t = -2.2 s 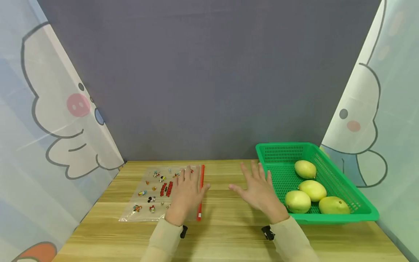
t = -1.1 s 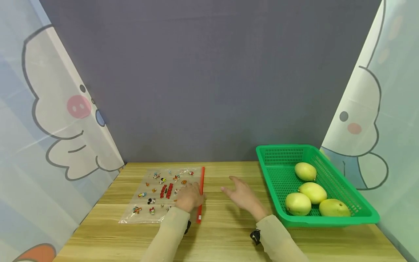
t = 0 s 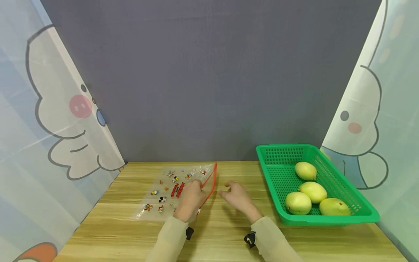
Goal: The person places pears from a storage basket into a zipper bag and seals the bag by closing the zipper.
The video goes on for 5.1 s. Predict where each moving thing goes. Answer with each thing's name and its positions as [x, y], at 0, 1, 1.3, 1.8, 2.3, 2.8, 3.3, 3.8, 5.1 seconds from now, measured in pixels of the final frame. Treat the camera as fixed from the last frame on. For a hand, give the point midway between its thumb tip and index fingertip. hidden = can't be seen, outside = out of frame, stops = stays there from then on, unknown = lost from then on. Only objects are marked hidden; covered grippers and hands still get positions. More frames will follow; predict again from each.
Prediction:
clear cartoon-print bag with red zipper: [178, 193] [187, 192] [188, 192] [189, 194] [196, 195] [202, 188] [204, 190] [208, 192] [217, 196]
left hand: [200, 195] [209, 193] [210, 190] [208, 181] [201, 176] [193, 171] [187, 175] [190, 173] [195, 173]
right hand: [221, 192] [219, 194] [220, 194] [221, 194] [226, 192] [229, 189] [237, 183] [242, 180] [255, 178]

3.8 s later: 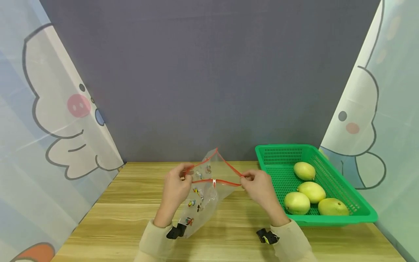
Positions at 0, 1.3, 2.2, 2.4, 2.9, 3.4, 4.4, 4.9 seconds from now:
clear cartoon-print bag with red zipper: [207, 192] [216, 196] [211, 201] [209, 201] [209, 203] stops
left hand: [189, 173] [194, 173] [196, 171] [195, 171] [195, 171] [196, 171] stops
right hand: [241, 180] [254, 178] [248, 181] [250, 183] [263, 186] [279, 189] [292, 202] [291, 205]

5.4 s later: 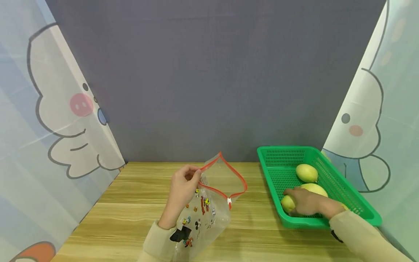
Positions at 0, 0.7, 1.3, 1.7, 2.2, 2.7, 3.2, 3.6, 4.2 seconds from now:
yellow-green pear: [293, 205] [294, 203] [296, 197] [294, 191] [287, 187] [283, 180] [273, 176] [264, 172] [250, 173]
right hand: [289, 209] [292, 208] [293, 201] [290, 192] [283, 186] [277, 177] [267, 171] [258, 169] [245, 171]

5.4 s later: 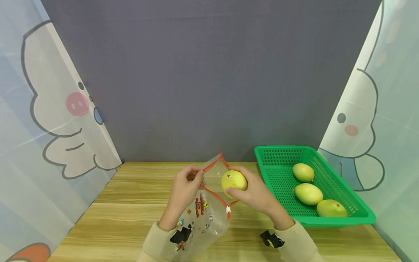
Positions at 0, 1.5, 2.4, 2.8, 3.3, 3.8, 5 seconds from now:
clear cartoon-print bag with red zipper: [206, 208] [213, 201] stops
yellow-green pear: [234, 184] [209, 214] stops
left hand: [203, 175] [196, 172] stops
right hand: [227, 181] [240, 184] [266, 185] [276, 188] [292, 190] [307, 192] [319, 209]

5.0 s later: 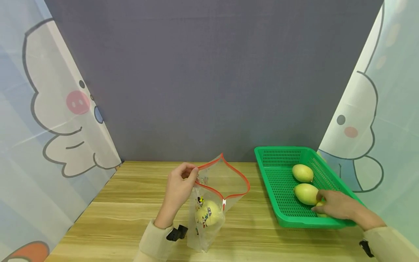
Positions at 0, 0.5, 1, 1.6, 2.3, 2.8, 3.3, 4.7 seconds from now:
oblong yellow-green pear: [329, 209] [327, 208] [325, 207] [322, 204] [317, 197] [310, 191] [301, 187] [273, 177]

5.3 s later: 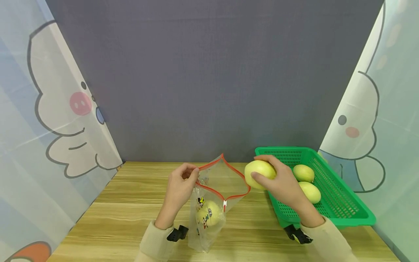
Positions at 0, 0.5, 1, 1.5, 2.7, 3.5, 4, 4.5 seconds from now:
oblong yellow-green pear: [260, 175] [250, 174] [240, 177] [233, 179] [199, 200] stops
right hand: [255, 168] [243, 169] [232, 173] [224, 177] [241, 174] [266, 171] [273, 165] [276, 158]

